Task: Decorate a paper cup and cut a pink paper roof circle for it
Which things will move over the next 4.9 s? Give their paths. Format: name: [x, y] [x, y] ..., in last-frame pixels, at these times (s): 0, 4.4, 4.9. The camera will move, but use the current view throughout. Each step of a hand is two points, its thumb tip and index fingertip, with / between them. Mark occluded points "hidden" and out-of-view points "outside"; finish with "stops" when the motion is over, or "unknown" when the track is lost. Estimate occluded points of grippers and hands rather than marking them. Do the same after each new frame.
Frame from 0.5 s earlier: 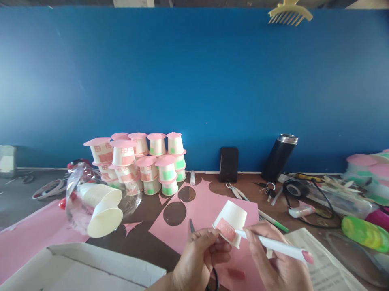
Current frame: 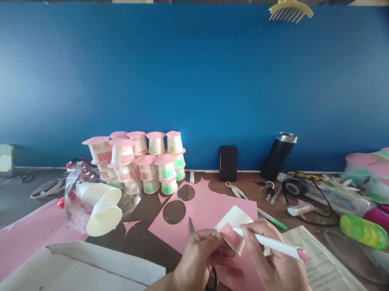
white paper cup with pink drawing: [234, 228] [240, 217] [228, 208]
white marker with pink end: [271, 243] [266, 218] [269, 230]
right hand: [247, 234]/[243, 236] [255, 210]/[254, 200] unknown

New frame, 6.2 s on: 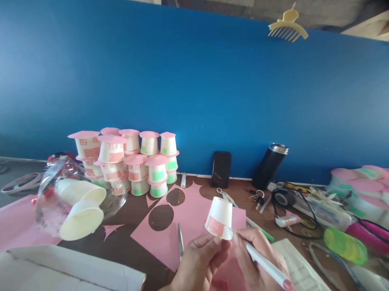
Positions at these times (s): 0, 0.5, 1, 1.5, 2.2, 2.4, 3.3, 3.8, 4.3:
white paper cup with pink drawing: [219, 217] [219, 217] [218, 217] [218, 217] [217, 218] [217, 218] [217, 218] [213, 213] [210, 211]
white marker with pink end: [260, 259] [259, 259] [256, 261] [255, 261] [253, 260] [253, 261] [254, 260] [263, 254] [256, 249]
left hand: [222, 236]/[224, 241] [222, 236]/[225, 242] [219, 235]/[223, 241] [219, 234]/[223, 240] [220, 234]/[224, 241] [221, 235]/[222, 244] [220, 234]/[222, 243] [214, 231]/[214, 230] [215, 230]/[214, 229]
right hand: [237, 240]/[236, 244] [236, 241]/[236, 246] [233, 244]/[235, 250] [233, 244]/[234, 250] [232, 244]/[233, 253] [232, 245]/[234, 254] [232, 242]/[234, 252] [244, 238]/[241, 223] [239, 235]/[237, 217]

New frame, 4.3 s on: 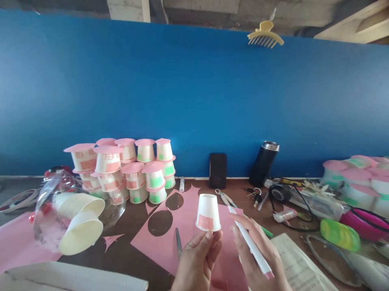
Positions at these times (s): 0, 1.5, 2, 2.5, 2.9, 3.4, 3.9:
white paper cup with pink drawing: [208, 213] [220, 237] [211, 224] [213, 225] [213, 226] stops
white marker with pink end: [252, 246] [248, 227] [254, 258] [250, 260] [249, 258] [247, 257] [267, 252]
left hand: [214, 231]/[213, 230] [207, 225]/[222, 225] [219, 252]/[217, 240] [223, 268]/[225, 244] [221, 268]/[223, 248] [223, 265]/[224, 237] [215, 259]/[214, 234]
right hand: [236, 233]/[233, 216] [241, 216]/[231, 210] [233, 242]/[229, 244] [228, 248]/[226, 255] [229, 248]/[227, 258] [226, 247]/[223, 255] [245, 230]/[238, 221]

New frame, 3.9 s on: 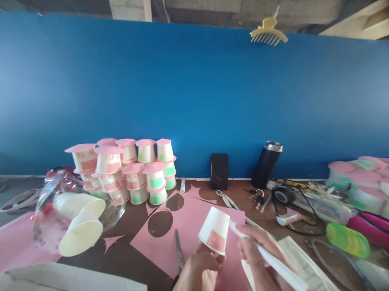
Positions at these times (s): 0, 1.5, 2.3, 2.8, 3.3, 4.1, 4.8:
white marker with pink end: [270, 259] [261, 247] [258, 241] stops
left hand: [216, 263]/[215, 237] [219, 243]/[210, 229] [222, 247]/[214, 228] [224, 249]/[216, 226] [225, 250]/[217, 226] [225, 253]/[219, 228] [227, 253]/[222, 228]
right hand: [248, 235]/[240, 225] [245, 234]/[239, 226] [242, 230]/[240, 236] stops

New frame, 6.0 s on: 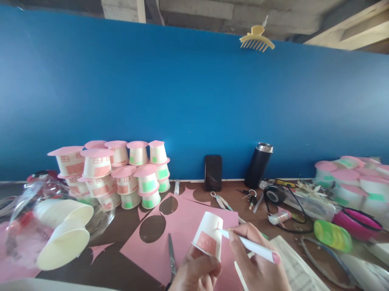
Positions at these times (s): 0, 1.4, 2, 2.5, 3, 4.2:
left hand: [219, 256]/[213, 227] [215, 255]/[210, 230] [216, 254]/[211, 230] [213, 254]/[210, 232] [210, 254]/[207, 243] [208, 253]/[204, 244]
right hand: [233, 236]/[230, 242] [237, 231]/[237, 237] [237, 232]/[234, 235] [237, 232]/[235, 238] stops

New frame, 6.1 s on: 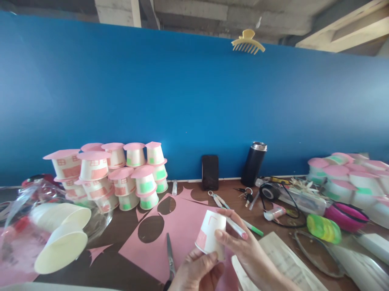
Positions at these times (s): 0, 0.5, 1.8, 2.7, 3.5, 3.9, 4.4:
white marker with pink end: [233, 226] [259, 235] [253, 242] [252, 241] [251, 243] stops
left hand: [219, 250]/[215, 236] [208, 241]/[201, 229] [216, 249]/[213, 243] [218, 250]/[218, 244] stops
right hand: [220, 227]/[219, 212] [242, 226]/[236, 216] [229, 232]/[228, 229] [228, 232]/[227, 231] [228, 233]/[227, 234] [227, 234]/[226, 237] [226, 236]/[224, 236]

